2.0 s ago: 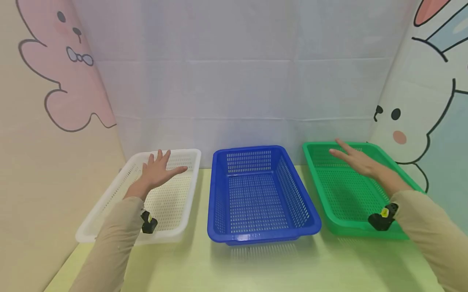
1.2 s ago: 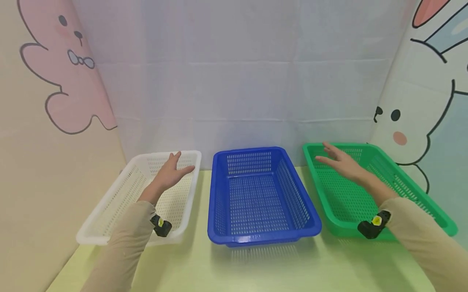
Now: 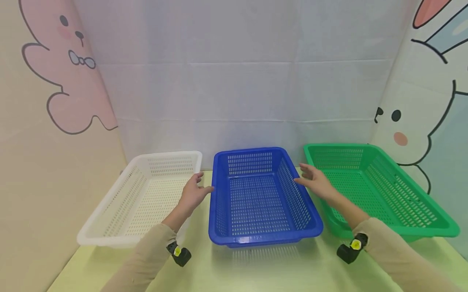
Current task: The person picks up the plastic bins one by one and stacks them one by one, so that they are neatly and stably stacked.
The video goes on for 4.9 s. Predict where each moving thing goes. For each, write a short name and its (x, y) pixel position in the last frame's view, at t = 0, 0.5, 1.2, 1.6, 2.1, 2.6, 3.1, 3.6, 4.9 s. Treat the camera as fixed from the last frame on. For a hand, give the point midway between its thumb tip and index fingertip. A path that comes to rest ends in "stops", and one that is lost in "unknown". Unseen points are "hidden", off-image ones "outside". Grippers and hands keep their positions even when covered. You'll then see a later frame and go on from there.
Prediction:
blue plastic basket: (260, 197) (260, 197) (260, 197) (261, 196) (257, 191) (249, 184) (234, 175) (224, 169) (182, 165)
left hand: (206, 181) (212, 190) (214, 196) (214, 194) (211, 189) (201, 184) (187, 175) (174, 165) (134, 161)
right hand: (296, 172) (298, 178) (298, 180) (299, 178) (298, 176) (293, 170) (283, 172) (272, 167) (231, 166)

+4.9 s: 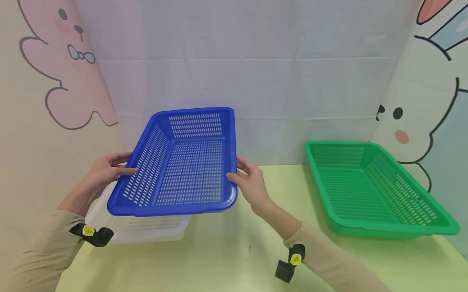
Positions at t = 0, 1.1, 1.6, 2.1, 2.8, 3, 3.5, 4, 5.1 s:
white plastic basket: (143, 225) (143, 225) (143, 225) (143, 225) (143, 225) (143, 225) (143, 225) (143, 225) (159, 246)
blue plastic basket: (181, 164) (152, 165) (152, 166) (152, 173) (160, 183) (161, 184) (164, 189) (165, 192) (167, 194)
left hand: (133, 161) (97, 160) unknown
right hand: (230, 165) (201, 175) (199, 177) (199, 179) (204, 183) (204, 185) (207, 187) stops

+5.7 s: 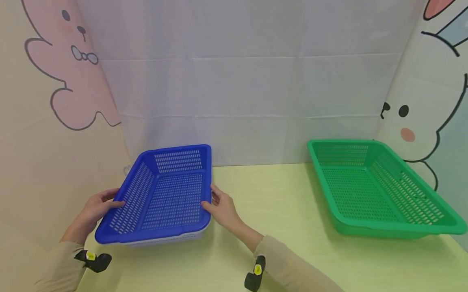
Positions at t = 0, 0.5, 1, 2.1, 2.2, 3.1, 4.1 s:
white plastic basket: (159, 241) (164, 240) (172, 239) (183, 238) (184, 238) (199, 236) (202, 235)
blue plastic basket: (165, 195) (169, 194) (176, 193) (187, 191) (188, 191) (202, 189) (206, 189)
left hand: (120, 197) (127, 195) (133, 193) (144, 192) (145, 192) (159, 189) (161, 173)
right hand: (206, 193) (211, 192) (217, 192) (228, 191) (229, 191) (243, 191) (255, 187)

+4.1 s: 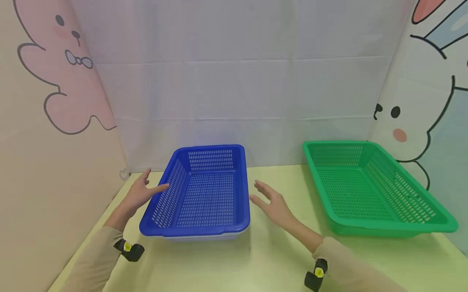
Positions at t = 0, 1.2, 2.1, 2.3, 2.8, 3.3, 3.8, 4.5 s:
left hand: (157, 177) (241, 158) (305, 169) (307, 173) (313, 184) (323, 190) (324, 192) (321, 193)
right hand: (251, 189) (325, 162) (370, 165) (379, 168) (408, 175) (416, 184) (420, 192) (415, 190)

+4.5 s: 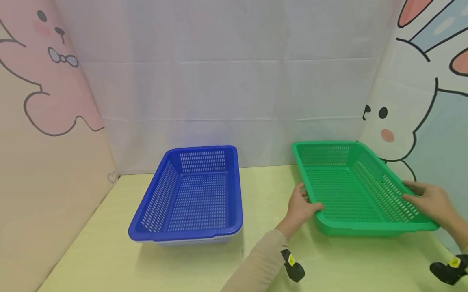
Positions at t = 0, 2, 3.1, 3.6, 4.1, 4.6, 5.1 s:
green plastic basket: (351, 187) (312, 172) (281, 164) (271, 161) (259, 162) (241, 164) (224, 163)
left hand: (312, 193) (271, 177) (230, 169) (219, 167) (206, 167) (186, 168) (169, 170)

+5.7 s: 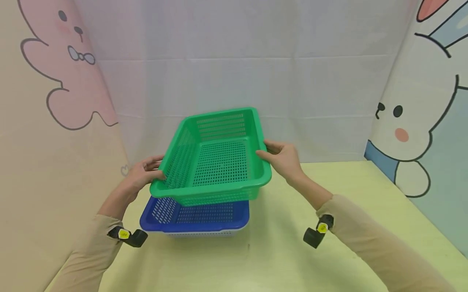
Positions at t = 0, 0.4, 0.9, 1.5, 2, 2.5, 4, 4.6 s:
green plastic basket: (216, 157) (210, 161) (204, 162) (203, 165) (203, 174) (203, 178) (202, 187) (202, 187)
left hand: (163, 166) (156, 170) (154, 172) (153, 174) (154, 180) (154, 183) (156, 188) (157, 188)
right hand: (259, 147) (251, 149) (244, 154) (243, 162) (244, 170) (243, 175) (241, 184) (242, 184)

